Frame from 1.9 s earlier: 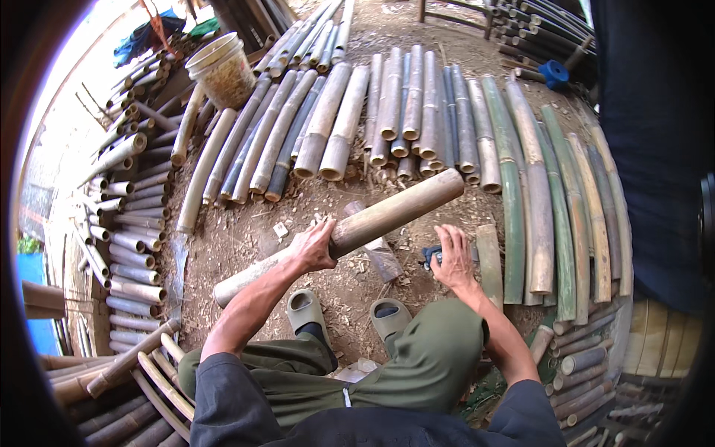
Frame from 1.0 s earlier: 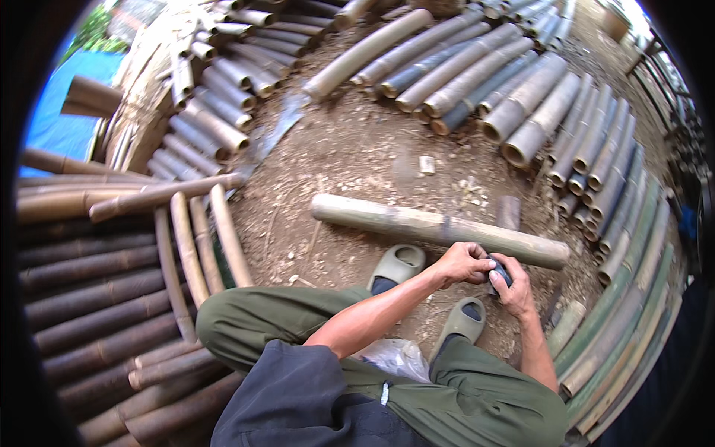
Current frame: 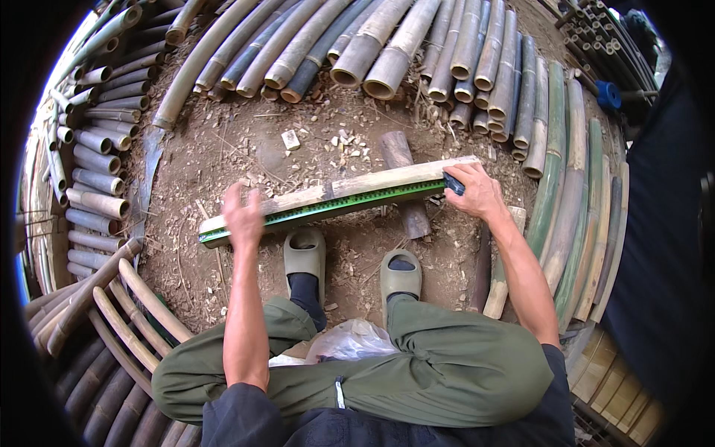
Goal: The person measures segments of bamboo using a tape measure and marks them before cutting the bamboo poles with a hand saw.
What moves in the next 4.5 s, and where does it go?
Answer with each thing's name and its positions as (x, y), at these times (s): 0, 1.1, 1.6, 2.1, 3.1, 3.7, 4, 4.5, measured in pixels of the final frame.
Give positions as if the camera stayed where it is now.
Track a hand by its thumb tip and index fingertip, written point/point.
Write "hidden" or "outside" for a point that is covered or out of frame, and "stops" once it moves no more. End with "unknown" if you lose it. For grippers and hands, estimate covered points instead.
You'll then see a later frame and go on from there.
pale green bamboo segment with dark node: (341, 198) (331, 197) (329, 197) (328, 195) (323, 192) (325, 194) (329, 190) (330, 198)
blue and black tape measure: (454, 183) (462, 183) (463, 182) (435, 244) (441, 316) stops
hand saw with wooden handle: (484, 268) (484, 268) (484, 268) (484, 268) (468, 261) (483, 179) (510, 217) (474, 223)
left hand: (255, 192)/(240, 185) (426, 178)/(406, 165) (423, 175)/(405, 164) (409, 175)/(413, 177) (410, 167)/(415, 172) (419, 182)/(406, 161) (411, 195)/(407, 159) (429, 174)/(404, 167)
right hand: (448, 190)/(447, 168) (454, 192)/(457, 168) (453, 190)/(456, 169) (426, 251)/(429, 232) (473, 347)/(484, 331) (482, 261)/(498, 231) (502, 307)/(516, 279) (478, 297)/(494, 270)

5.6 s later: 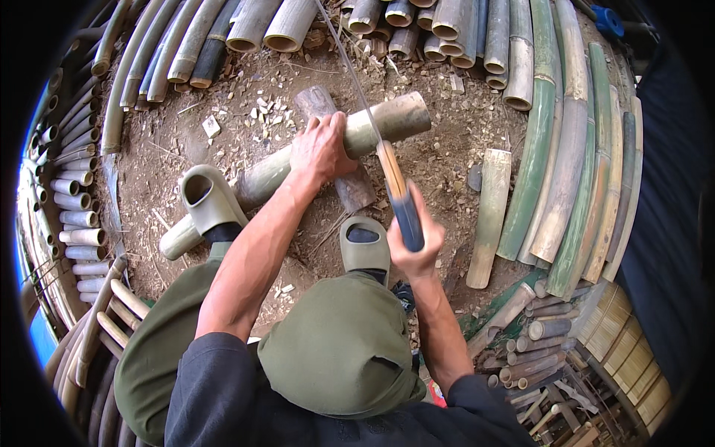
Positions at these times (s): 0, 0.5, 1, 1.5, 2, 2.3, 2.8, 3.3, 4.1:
pale green bamboo segment with dark node: (288, 170) (288, 171) (273, 175) (276, 172) stops
hand saw with wooden handle: (374, 129) (373, 129) (374, 169) (401, 237) (404, 224) (397, 211) (412, 259) (397, 214) (402, 227)
left hand: (351, 164)/(340, 124) (347, 162)/(333, 123) (335, 161)/(318, 124) (338, 159)/(323, 122) stops
right hand: (394, 221)/(410, 185) (398, 240)/(414, 203) (402, 259)/(415, 221) (426, 335)/(441, 304) (432, 342)/(448, 306) (422, 320)/(436, 287) (437, 354)/(448, 324) (427, 323)/(441, 289) (436, 343)/(447, 314)

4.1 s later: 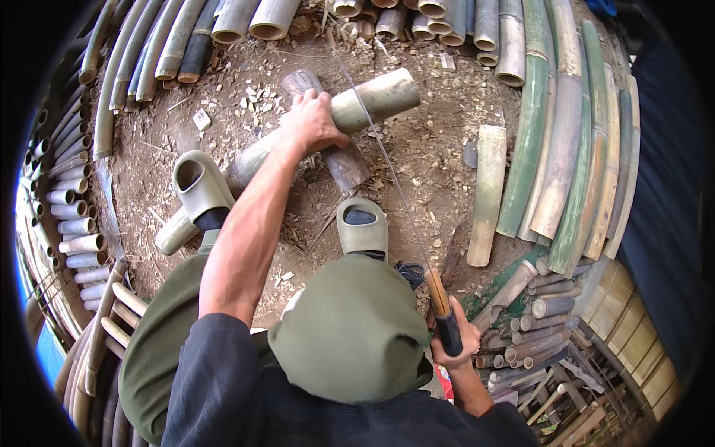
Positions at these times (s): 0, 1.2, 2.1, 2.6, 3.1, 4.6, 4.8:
pale green bamboo segment with dark node: (277, 152) (282, 167) (284, 160) (364, 123) stops
hand saw with wooden handle: (404, 207) (377, 140) (389, 179) (396, 189) (394, 208) (368, 137) (382, 185)
left hand: (342, 142)/(323, 103) (354, 155)/(342, 115) (350, 153)/(332, 115) (338, 121)/(320, 105) (412, 116)/(393, 103) (420, 124)/(402, 109) (414, 120)/(389, 105)
right hand: (441, 325)/(452, 295) (399, 239)/(416, 197) (413, 293)/(433, 253) (419, 297)/(437, 259) (434, 333)/(449, 294) (396, 236)/(411, 193) (416, 291)/(432, 251)

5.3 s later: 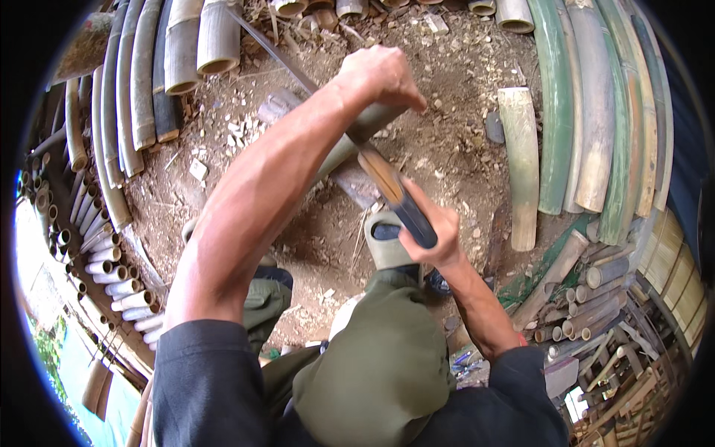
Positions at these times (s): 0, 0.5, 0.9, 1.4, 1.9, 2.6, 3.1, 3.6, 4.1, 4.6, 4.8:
pale green bamboo segment with dark node: (330, 163) (330, 163) (330, 163) (330, 163) (330, 163) (330, 163) (330, 163) (330, 163) (330, 163) (330, 163) (231, 256)
hand saw with wooden handle: (352, 134) (356, 149) (354, 141) (391, 192) (416, 227) (360, 142) (366, 151) (385, 179) (479, 249) (439, 179) (448, 172)
left hand: (415, 103)/(382, 92) (409, 110)/(385, 96) (415, 110)/(387, 98) (404, 103)/(371, 94) (403, 103)/(373, 97) (412, 104)/(382, 94) (409, 105)/(379, 94) (430, 84)/(387, 66) unknown
right hand: (409, 226)/(409, 180) (420, 245)/(420, 202) (413, 245)/(419, 199) (455, 296)/(460, 260) (475, 332)/(484, 301) (418, 233)/(421, 190) (429, 244)/(431, 202) (422, 235)/(428, 198) (458, 264)/(473, 231) (455, 273)/(476, 235) (467, 275)/(486, 245)

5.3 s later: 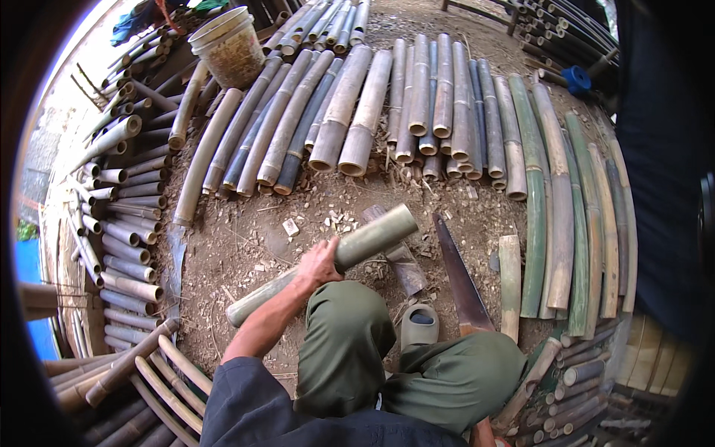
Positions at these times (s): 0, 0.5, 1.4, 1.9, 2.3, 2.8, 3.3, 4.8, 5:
pale green bamboo segment with dark node: (324, 264) (263, 216) (270, 201) stops
light green bamboo segment with end node: hidden hidden (594, 211) (609, 207) (604, 208) (600, 222) (566, 265) (525, 193) (534, 188)
left hand: (339, 276)/(335, 241) (268, 228)/(258, 208) (502, 259)/(499, 250) (510, 264)/(508, 256) (511, 267)/(508, 258) (516, 261)/(512, 253) (449, 222)/(438, 212) (515, 160)/(503, 157) (529, 183)/(518, 177)
right hand: (457, 381)/(471, 364) (446, 381)/(459, 368) (594, 271)/(596, 276) (613, 254)/(613, 258) (609, 235)/(609, 256) (594, 275)/(583, 270) (539, 315)/(548, 300) (598, 276)/(604, 288) (599, 267)/(614, 267)

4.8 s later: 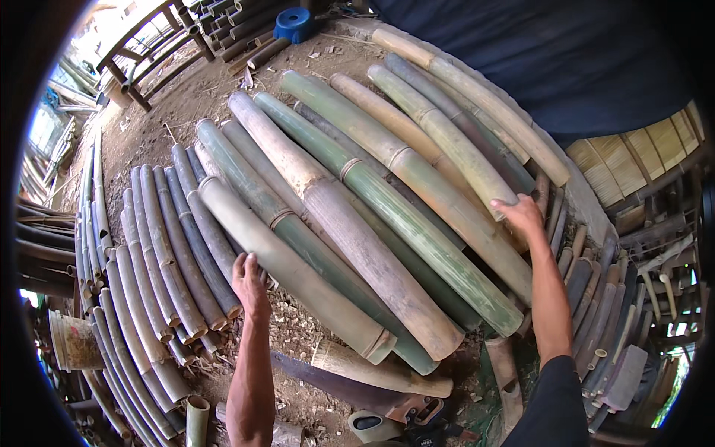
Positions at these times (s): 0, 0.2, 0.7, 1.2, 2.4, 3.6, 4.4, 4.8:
pale green bamboo segment with dark node: (197, 424) (197, 424) (197, 424) (197, 424) (210, 438) outside (271, 434) (274, 432)
hand saw with wooden handle: (363, 393) (363, 393) (363, 393) (363, 393) (363, 393) (363, 393) (342, 410) outside
yellowish green bamboo segment: (449, 140) (453, 138) (350, 269) outside (252, 436) stops
left hand: (247, 254)/(246, 250) (280, 263)/(275, 254) (257, 368)/(232, 338) outside outside outside outside outside
right hand: (495, 205)/(517, 199) (481, 206)/(505, 169) (455, 446)/(449, 372) (322, 389)/(322, 362) (227, 431)/(200, 418) outside outside outside

